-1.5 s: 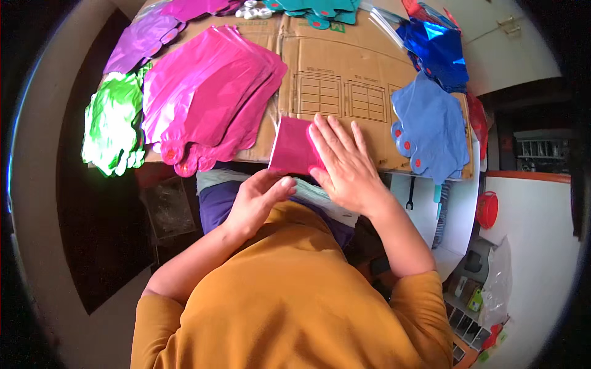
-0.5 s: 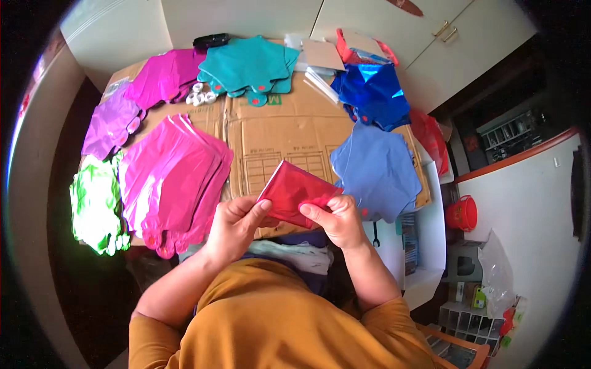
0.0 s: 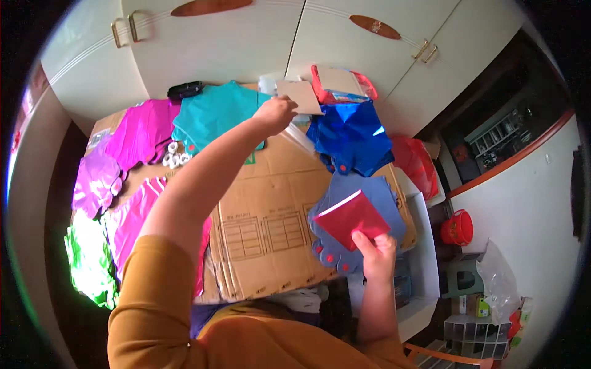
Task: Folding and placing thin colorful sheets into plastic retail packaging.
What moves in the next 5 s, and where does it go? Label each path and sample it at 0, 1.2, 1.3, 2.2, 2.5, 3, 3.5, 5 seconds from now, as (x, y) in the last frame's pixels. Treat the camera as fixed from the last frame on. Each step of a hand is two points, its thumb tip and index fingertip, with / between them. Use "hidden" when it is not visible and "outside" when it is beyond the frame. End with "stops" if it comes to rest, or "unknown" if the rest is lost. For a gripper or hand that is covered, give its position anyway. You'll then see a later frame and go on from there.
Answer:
folded pink foil balloon: (351, 220) (367, 237) (367, 237) (366, 240) (363, 237) (362, 240) (360, 248) (251, 291)
brown backing card with blue barcode flap: (300, 96) (301, 99) (301, 99) (300, 101) (302, 100) (296, 109) (301, 118) (242, 282)
stack of brown backing cards: hidden hidden hidden hidden hidden (305, 121) (304, 129) (302, 139)
left hand: (294, 112)/(295, 108) (294, 114)/(289, 113) (294, 115)/(289, 113) (280, 113)/(296, 109) (290, 110)/(290, 107) (287, 131)/(284, 123) (282, 127)/(284, 121) (256, 313)/(259, 303)
right hand: (354, 231)/(355, 228) (368, 250)/(371, 241) (368, 249)/(371, 240) (367, 253)/(369, 242) (364, 250)/(366, 240) (363, 254)/(365, 244) (360, 262)/(362, 254) (262, 299)/(263, 293)

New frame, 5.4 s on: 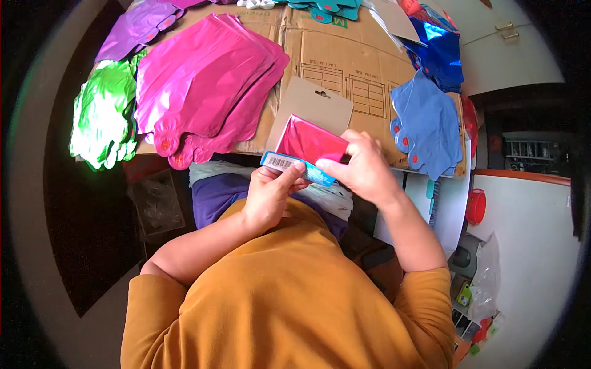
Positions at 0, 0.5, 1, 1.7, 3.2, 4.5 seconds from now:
folded pink foil balloon: (310, 144) (280, 143) (287, 134) (296, 120) (302, 142) (311, 165)
brown backing card with blue barcode flap: (309, 127) (311, 121) (312, 120) (316, 119) (304, 133) (312, 150)
left hand: (298, 164)/(303, 166) (287, 158)/(300, 161) (290, 155)/(305, 161) (292, 161)/(305, 161) (294, 159)/(302, 163) (296, 177)/(308, 180)
right hand: (321, 166)/(330, 153) (298, 167)/(273, 128) (296, 170)/(268, 128) (286, 182)/(264, 138) (289, 41)/(285, 32) (320, 159)/(311, 167)

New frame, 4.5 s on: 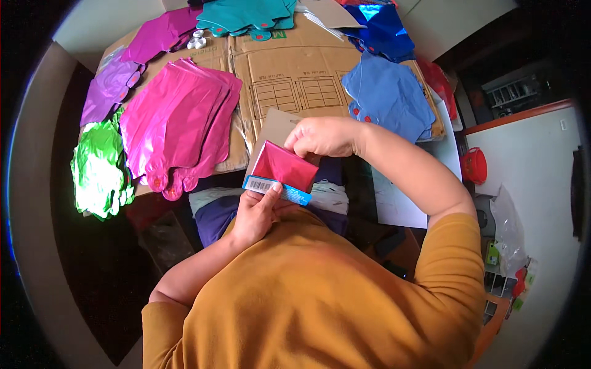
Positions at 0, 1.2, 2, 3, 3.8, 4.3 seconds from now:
folded pink foil balloon: (285, 168) (274, 153) (261, 113) (212, 142) (259, 165) (280, 169)
brown backing card with blue barcode flap: (284, 155) (276, 142) (264, 100) (215, 122) (259, 155) (281, 155)
clear plastic packaging bag: hidden hidden hidden (296, 47) (276, 97) (276, 97)
left hand: (276, 183)/(289, 183) (273, 171)/(278, 170) (254, 131)/(262, 138) (211, 165)/(216, 165) (255, 185)/(262, 188) (271, 186)/(278, 186)
right hand: (290, 160)/(285, 170) (286, 155)/(295, 120) (293, 4)/(306, 1) (309, 32)/(299, 34) (312, 125)/(312, 113) (286, 183)/(280, 179)

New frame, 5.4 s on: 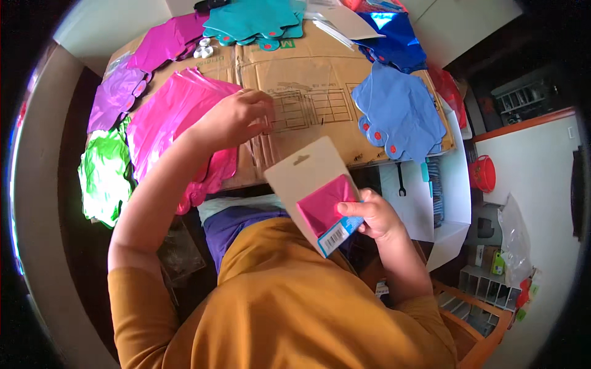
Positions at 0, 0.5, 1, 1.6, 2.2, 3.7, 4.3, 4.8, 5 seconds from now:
folded pink foil balloon: (327, 204) (307, 177) (311, 172) (302, 186) (296, 186) (288, 173) (282, 167) stops
brown backing card with blue barcode flap: (317, 192) (301, 172) (306, 166) (302, 175) (295, 177) (284, 167) (279, 159) (277, 158) (282, 160)
clear plastic packaging bag: (284, 115) (297, 98) (296, 105) (296, 136) (295, 141) (273, 162) (266, 156) (265, 157) (273, 158)
left hand: (266, 124)/(272, 113) (271, 117)/(270, 113) (269, 121)/(275, 112) (270, 164)/(277, 156) (283, 175)/(295, 162) (252, 185)/(281, 179) (283, 184)/(287, 179) (266, 192)/(276, 187) (270, 193)/(277, 190)
right hand: (340, 204)/(337, 209) (322, 179)/(323, 186) (324, 174)/(323, 179) (311, 192)/(310, 200) (301, 191)/(302, 196) (312, 199)/(307, 188) (303, 196)/(299, 183) (301, 202)/(295, 185) (309, 193)/(320, 174)

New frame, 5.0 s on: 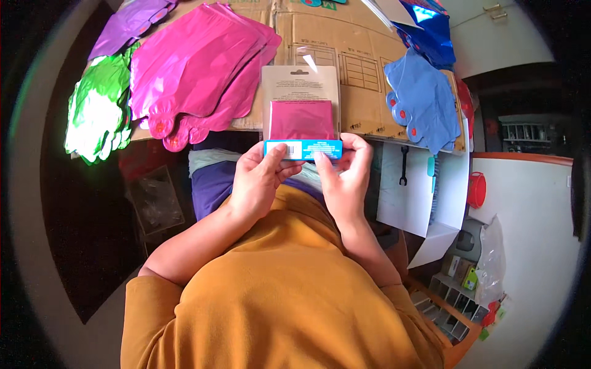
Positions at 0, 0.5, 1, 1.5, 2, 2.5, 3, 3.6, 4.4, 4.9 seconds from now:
folded pink foil balloon: (302, 120) (299, 115) (297, 117) (294, 110) (296, 117) (299, 110) (309, 111) (300, 113) stops
left hand: (279, 145)/(288, 144) (274, 139)/(282, 144) (269, 138)/(278, 144) (266, 135)/(277, 142) (268, 138)/(278, 146) (269, 132)/(278, 145) (308, 122)/(307, 94) (300, 51)/(295, 50) (303, 51)/(295, 57) (303, 49)/(299, 56)
right hand: (324, 153)/(339, 135) (317, 143)/(308, 147) (320, 144)/(312, 143) (321, 138)/(313, 147) (319, 141)/(312, 144) (315, 145)/(306, 146) (320, 144)/(312, 148) (318, 148)/(304, 148) (318, 149)/(306, 145) (316, 150)/(307, 150)

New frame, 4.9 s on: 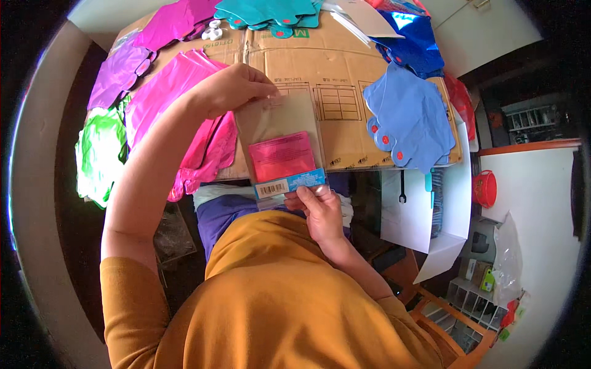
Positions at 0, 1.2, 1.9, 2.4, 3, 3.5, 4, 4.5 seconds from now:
folded pink foil balloon: (282, 157) (288, 153) (309, 140) (310, 147) (300, 134) (290, 135) stops
brown backing card with blue barcode flap: (280, 145) (287, 143) (290, 126) (291, 126) (287, 124) (287, 129) stops
clear plastic packaging bag: (280, 149) (287, 149) (290, 131) (292, 131) (288, 130) (288, 133) stops
left hand: (276, 91)/(275, 96) (274, 136)/(282, 127) (304, 166)/(313, 129) (311, 162)/(325, 123) (295, 170)/(301, 152) (290, 178)/(293, 167) (290, 169)/(294, 162) (293, 167)/(298, 160)
right hand: (301, 187)/(294, 187) (295, 184)/(292, 188) (307, 172)/(302, 176) (307, 175)/(298, 176) (358, 127)/(359, 131) (372, 50)/(373, 49) (375, 121)/(378, 119) (354, 196)/(358, 194)

